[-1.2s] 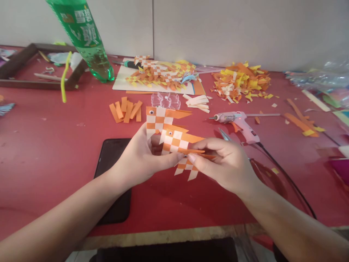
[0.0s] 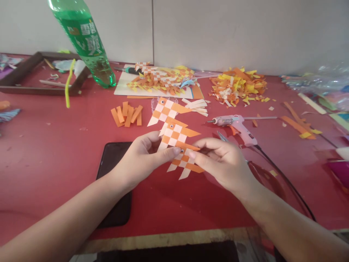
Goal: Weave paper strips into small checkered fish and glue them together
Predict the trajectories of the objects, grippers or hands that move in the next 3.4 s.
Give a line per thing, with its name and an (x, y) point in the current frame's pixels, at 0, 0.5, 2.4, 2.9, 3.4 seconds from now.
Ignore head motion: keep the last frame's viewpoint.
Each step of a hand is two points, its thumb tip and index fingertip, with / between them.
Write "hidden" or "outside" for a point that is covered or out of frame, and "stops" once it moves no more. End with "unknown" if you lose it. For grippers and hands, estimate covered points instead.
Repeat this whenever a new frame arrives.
orange and white checkered fish chain: (174, 135) (171, 135) (143, 121) (141, 120) (139, 120)
pink hot glue gun: (233, 122) (233, 122) (245, 123) (235, 142) (226, 161)
left hand: (181, 148)/(182, 142) (182, 153)/(184, 148) (162, 126)/(157, 132) (161, 126)/(158, 130) (163, 127)/(160, 129)
right hand: (188, 152)/(187, 154) (187, 154)/(187, 154) (231, 132)/(236, 128) unknown

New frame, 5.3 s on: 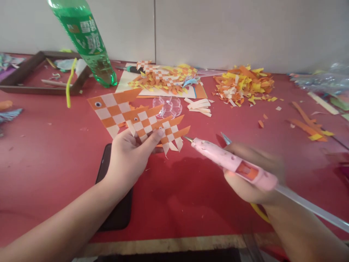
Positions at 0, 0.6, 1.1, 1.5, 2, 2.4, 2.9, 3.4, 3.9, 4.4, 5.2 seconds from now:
orange and white checkered fish chain: (140, 122) (142, 124) (138, 120) (137, 119) (137, 117) (139, 113) (141, 117) (143, 117) (143, 117) (139, 119) (148, 118)
small checkered paper fish: hidden hidden hidden hidden hidden (178, 140) (188, 150) (187, 149) (189, 148) (193, 149) (193, 157)
pink hot glue gun: (233, 164) (230, 165) (224, 157) (241, 122) (244, 122) stops
left hand: (164, 129)/(161, 131) (166, 131)/(163, 134) (163, 129)/(153, 134) (160, 127)/(150, 128) (159, 126)/(148, 121) (161, 128)/(149, 118) (163, 129)/(152, 123) (166, 131)/(154, 123) (171, 137)/(154, 121) (173, 142)/(152, 128) (175, 144)/(160, 121)
right hand: (229, 162)/(234, 170) (228, 163)/(229, 172) (230, 161)/(237, 167) (243, 127)/(250, 136) (177, 132)/(184, 133) (178, 134)/(180, 134) (187, 148)/(193, 146) (185, 147)/(187, 143) (183, 152)/(193, 148) (190, 156)/(198, 155) (190, 152)/(193, 149)

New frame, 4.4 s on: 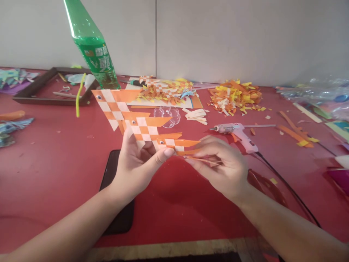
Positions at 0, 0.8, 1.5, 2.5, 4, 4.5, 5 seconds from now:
orange and white checkered fish chain: (143, 127) (151, 127) (159, 129) (162, 128) (155, 141) (157, 144) (157, 144)
small checkered paper fish: (191, 154) (191, 161) (190, 159) (188, 162) (185, 167) stops
pink hot glue gun: (234, 130) (234, 130) (234, 130) (234, 130) (234, 130) (234, 129) (256, 154)
left hand: (173, 148)/(155, 135) (175, 149)/(162, 130) (183, 154)/(164, 127) (182, 156)/(159, 122) (174, 160)/(181, 158) (179, 182)/(183, 172) (185, 199)/(185, 173)
right hand: (189, 160)/(195, 159) (188, 157)/(190, 154) (186, 153)/(188, 151) (185, 155)/(187, 156) (195, 142)/(193, 133) (241, 142)/(242, 142) (249, 165)/(253, 166)

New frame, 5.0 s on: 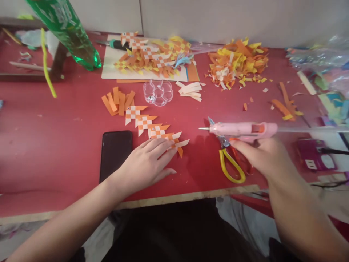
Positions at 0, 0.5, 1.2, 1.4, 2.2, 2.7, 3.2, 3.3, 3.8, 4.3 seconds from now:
pink hot glue gun: (241, 130) (219, 152) (210, 149) (210, 148) (210, 146) (202, 144) (239, 98) (235, 101) stops
yellow-orange fish garland bunch with blue tassel: (166, 51) (166, 51) (166, 51) (166, 51) (166, 51) (166, 51) (166, 51) (166, 51) (166, 51) (164, 58)
left hand: (174, 170)/(176, 149) (176, 174)/(178, 149) (177, 174)/(181, 150) (177, 174)/(181, 150) (177, 175)/(181, 150) (177, 175)/(181, 150) (176, 177)/(180, 151) (176, 178)/(181, 152) (172, 166)/(175, 153) (170, 163)/(172, 152)
right hand: (233, 140)/(236, 140) (226, 156)/(225, 160) (219, 152)/(224, 157) (219, 151)/(225, 156) (220, 149)/(224, 153) (218, 146)/(221, 148) (236, 110)/(242, 111) (234, 111)/(238, 117) (188, 64)/(189, 66) (146, 49)/(146, 43)

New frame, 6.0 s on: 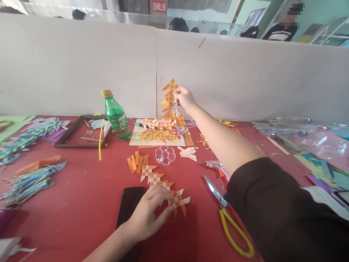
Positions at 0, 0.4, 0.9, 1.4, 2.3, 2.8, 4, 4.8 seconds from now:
yellow-orange fish garland bunch with blue tassel: hidden (157, 119) (164, 133) (165, 134) (166, 123) (164, 120) (166, 140) (167, 133)
left hand: (170, 206)/(173, 201) (166, 133)/(149, 115) (154, 125)/(153, 123) (155, 126)/(155, 128) (150, 131)/(152, 130) (155, 134)/(160, 135) (164, 147)/(161, 141) (160, 140)/(159, 135)

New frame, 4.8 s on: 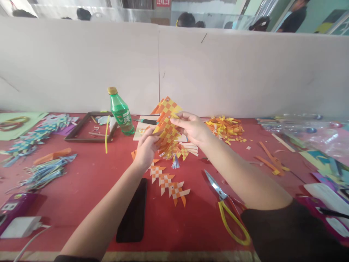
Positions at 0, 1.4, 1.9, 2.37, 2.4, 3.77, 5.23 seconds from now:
yellow-orange fish garland bunch with blue tassel: (168, 127) (165, 140) (166, 146) (144, 140) (141, 139) (140, 124) (127, 114)
orange and white checkered fish garland: (180, 127) (180, 127) (180, 127) (180, 127) (180, 127) (146, 117) (134, 126)
right hand: (169, 121)/(174, 119) (183, 135)/(171, 104) (170, 123)/(168, 116) (176, 111)/(177, 110) (175, 114)/(176, 112) (157, 125)/(156, 118) (170, 121)/(170, 116)

